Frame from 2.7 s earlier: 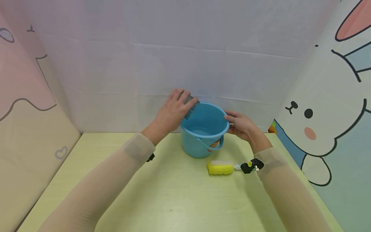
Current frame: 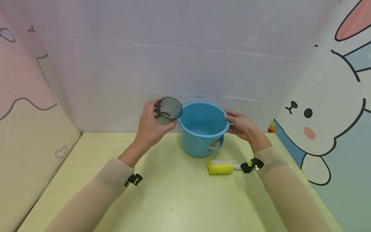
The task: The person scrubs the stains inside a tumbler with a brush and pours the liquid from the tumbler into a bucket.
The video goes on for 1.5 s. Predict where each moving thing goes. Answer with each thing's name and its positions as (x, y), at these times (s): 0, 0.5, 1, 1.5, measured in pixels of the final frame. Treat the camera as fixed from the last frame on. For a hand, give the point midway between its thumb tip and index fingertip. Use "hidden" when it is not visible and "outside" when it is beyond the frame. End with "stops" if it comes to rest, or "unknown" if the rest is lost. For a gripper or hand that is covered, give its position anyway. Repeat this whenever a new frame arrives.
smoky grey glass tumbler: (168, 110) (164, 119) (163, 129) (163, 137)
left hand: (168, 111) (164, 120) (163, 129) (162, 137)

